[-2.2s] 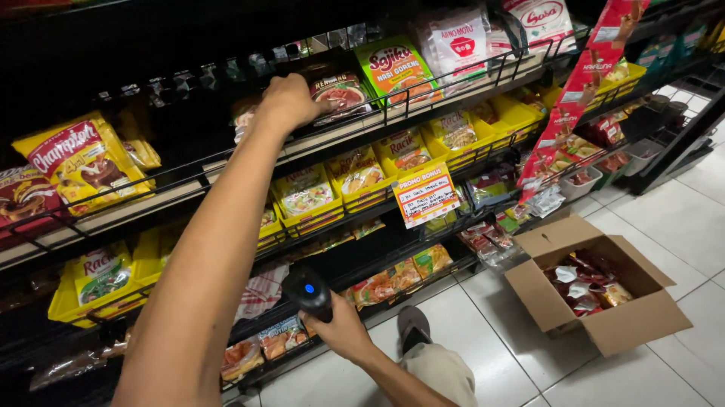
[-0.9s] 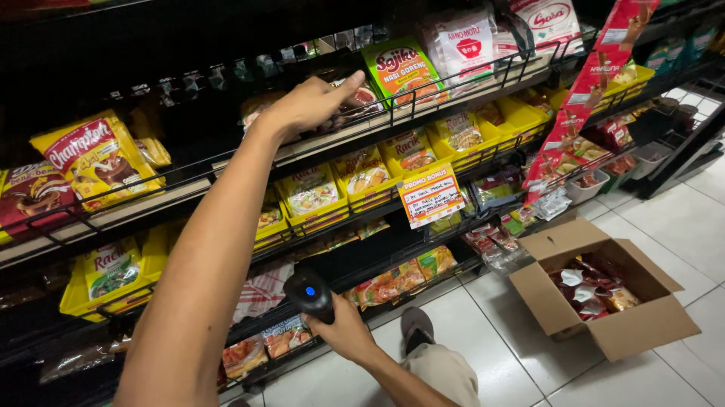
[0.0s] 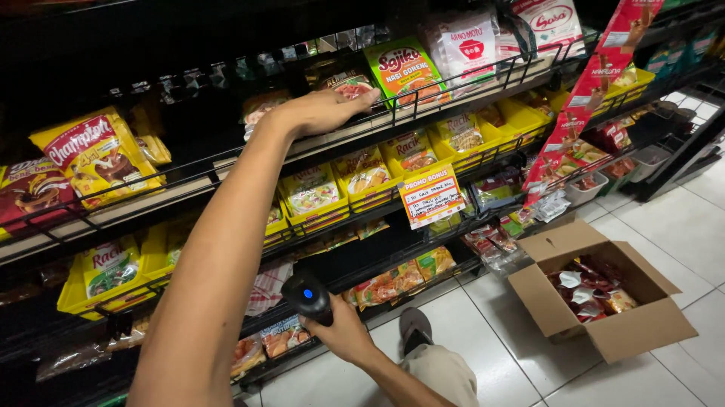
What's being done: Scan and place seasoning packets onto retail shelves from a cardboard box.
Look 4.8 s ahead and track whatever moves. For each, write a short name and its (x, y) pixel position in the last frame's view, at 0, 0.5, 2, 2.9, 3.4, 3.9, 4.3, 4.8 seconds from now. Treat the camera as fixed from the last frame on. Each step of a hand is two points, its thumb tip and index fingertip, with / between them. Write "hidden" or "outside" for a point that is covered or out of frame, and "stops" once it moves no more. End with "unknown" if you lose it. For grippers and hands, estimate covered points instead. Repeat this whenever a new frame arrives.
black handheld barcode scanner: (308, 297) (307, 297) (298, 368) (297, 375) (301, 368) (318, 333) (303, 352) (307, 349)
gold and maroon rendang seasoning packet: hidden hidden hidden outside (240, 399) (274, 373) (267, 385) (258, 383)
left hand: (375, 95)/(355, 114) (381, 95)/(362, 106) outside outside outside/(218, 394) (236, 389)/(234, 361) (246, 383)/(258, 375) (220, 390)/(234, 377)
right hand: (301, 320)/(306, 302) (301, 320)/(305, 303) (291, 389)/(295, 379) (292, 396)/(293, 385) (294, 354)/(287, 364) (308, 373)/(308, 341) (295, 394)/(294, 366) (300, 392)/(300, 363)

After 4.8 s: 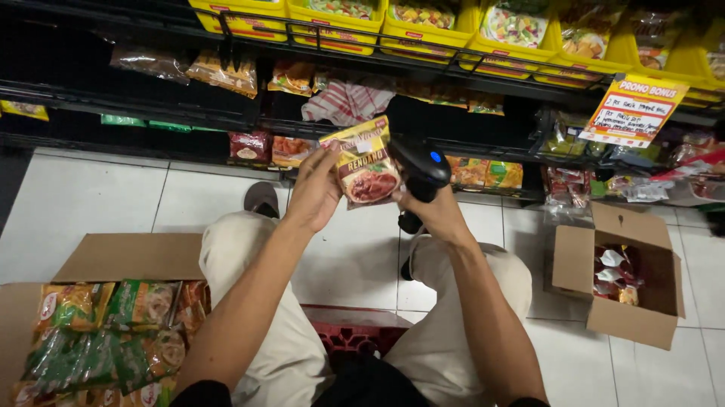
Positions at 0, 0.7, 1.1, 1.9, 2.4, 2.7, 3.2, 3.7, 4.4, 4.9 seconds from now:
black handheld barcode scanner: (421, 165) (421, 185) (436, 175) (437, 185) (420, 183) (413, 187) (387, 198) (397, 191) (433, 175) (436, 169)
gold and maroon rendang seasoning packet: (364, 163) (372, 148) (372, 160) (345, 138) (364, 152) (358, 158) (315, 143) (320, 148) (363, 176) (377, 158)
left hand: (333, 146)/(347, 144) (331, 150)/(350, 140) (328, 155)/(337, 148) (337, 154)/(327, 136) (358, 164)/(347, 141) (341, 154)/(355, 144) (311, 142)/(305, 124) (318, 147)/(314, 131) (355, 163)/(361, 154) (384, 190)/(366, 141)
right hand: (395, 195)/(404, 173) (390, 185)/(401, 171) (393, 192)/(405, 180) (394, 195)/(407, 187) (381, 194)/(388, 182) (376, 203)/(384, 192) (376, 219)/(386, 209) (379, 212)/(385, 210) (392, 201)/(408, 180) (400, 188)/(411, 176)

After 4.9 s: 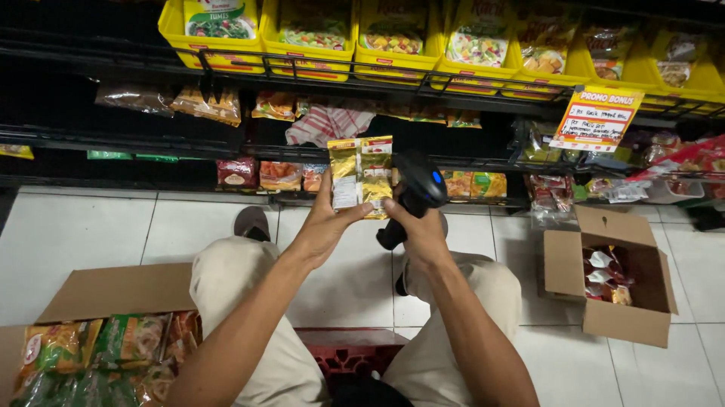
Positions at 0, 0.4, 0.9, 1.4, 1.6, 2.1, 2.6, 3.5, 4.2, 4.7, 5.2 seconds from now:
black handheld barcode scanner: (419, 184) (427, 188) (383, 205) (396, 203) (415, 193) (431, 195) (402, 189) (439, 163) stops
gold and maroon rendang seasoning packet: (361, 177) (349, 166) (311, 144) (316, 148) (357, 190) (364, 229) (365, 213) outside outside outside outside
left hand: (369, 208)/(350, 161) (359, 202)/(332, 154) (331, 183)/(285, 137) (330, 185)/(293, 138) (330, 193)/(336, 175) (360, 207)/(374, 217) (363, 222)/(356, 204) outside outside outside outside
right hand: (386, 205)/(396, 192) (397, 200)/(403, 189) (367, 228)/(373, 236) (375, 221)/(378, 225) (389, 210)/(390, 194) (395, 210)/(397, 195) (394, 204)/(405, 187) (419, 176)/(429, 166) stops

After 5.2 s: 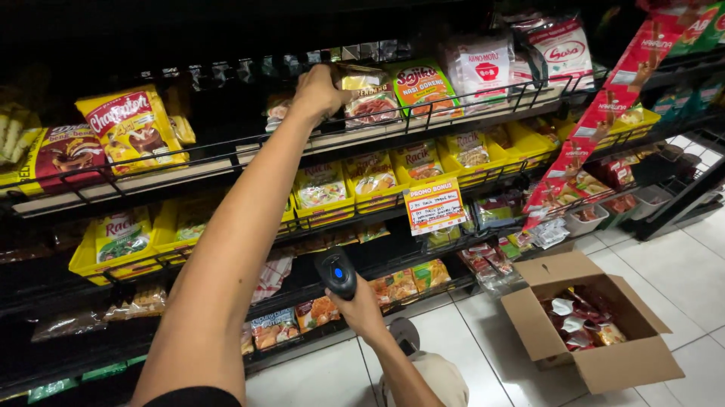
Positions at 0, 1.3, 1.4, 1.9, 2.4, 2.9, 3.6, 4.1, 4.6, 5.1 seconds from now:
black handheld barcode scanner: (336, 274) (333, 273) (332, 275) (341, 273) (320, 299) (301, 340) (301, 350) (303, 350) (295, 355) (324, 314)
gold and maroon rendang seasoning packet: hidden hidden hidden hidden hidden hidden hidden outside outside (265, 331)
left hand: (356, 97)/(333, 89) (390, 75)/(378, 93) (390, 77)/(387, 106) (317, 134)/(319, 148) outside outside outside outside outside (265, 347)/(262, 342)
right hand: (326, 290)/(332, 278) (325, 291)/(330, 280) (324, 293)/(329, 281) (330, 295)/(337, 286) (314, 324)/(321, 314) (298, 364)/(304, 352) (299, 374)/(301, 361) (301, 376)/(309, 366) (294, 384)/(299, 375) (306, 327)/(306, 313)

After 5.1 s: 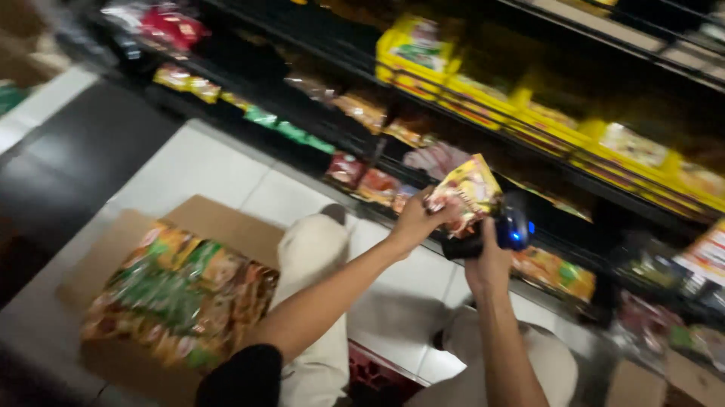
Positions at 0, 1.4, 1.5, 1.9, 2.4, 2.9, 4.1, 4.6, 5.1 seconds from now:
black handheld barcode scanner: (509, 226) (440, 263) (446, 273) (469, 249) (472, 246) (506, 243) (618, 266) stops
gold and maroon rendang seasoning packet: (464, 194) (456, 216) (452, 206) (424, 177) (425, 178) (448, 239) (678, 180) outside outside
left hand: (456, 206)/(450, 199) (441, 257)/(444, 248) (442, 228)/(445, 226) (411, 169)/(428, 166) (413, 167)/(428, 165) (452, 225)/(456, 237) (662, 200)/(656, 190) outside outside
right hand: (486, 221)/(490, 210) (457, 263)/(460, 242) (454, 271)/(459, 248) (452, 265)/(463, 258) (455, 260)/(464, 257) (479, 246)/(486, 237) (586, 259)/(591, 257) stops

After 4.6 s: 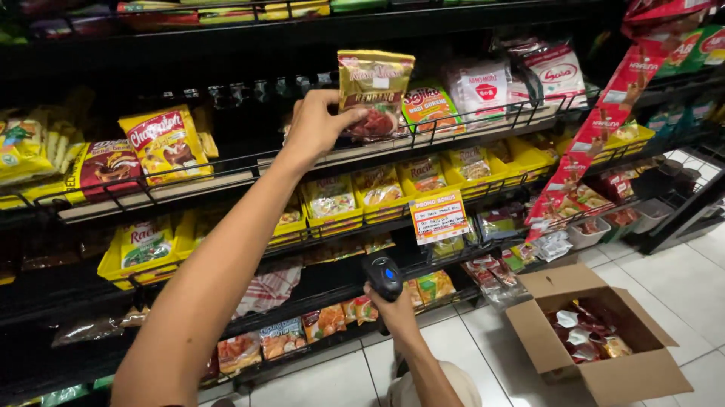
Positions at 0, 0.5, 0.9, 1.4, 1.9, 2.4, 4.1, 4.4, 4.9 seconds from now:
black handheld barcode scanner: (383, 276) (383, 275) (383, 275) (383, 278) (378, 283) (365, 288) (305, 336) (300, 345) (302, 344)
gold and maroon rendang seasoning packet: (374, 95) (379, 103) (377, 114) (385, 118) (373, 124) hidden hidden hidden hidden
left hand: (363, 111)/(358, 103) (370, 112)/(368, 104) (370, 131)/(342, 106) (391, 131)/(403, 109) (367, 100)/(367, 92) (139, 353)/(145, 344) outside outside outside
right hand: (366, 289)/(368, 287) (365, 288)/(366, 288) (365, 287)/(365, 286) (364, 291)/(367, 288) (360, 297)/(364, 293) (349, 304)/(355, 297) (308, 356)/(306, 347) (297, 368)/(297, 354) (298, 368)/(298, 353)

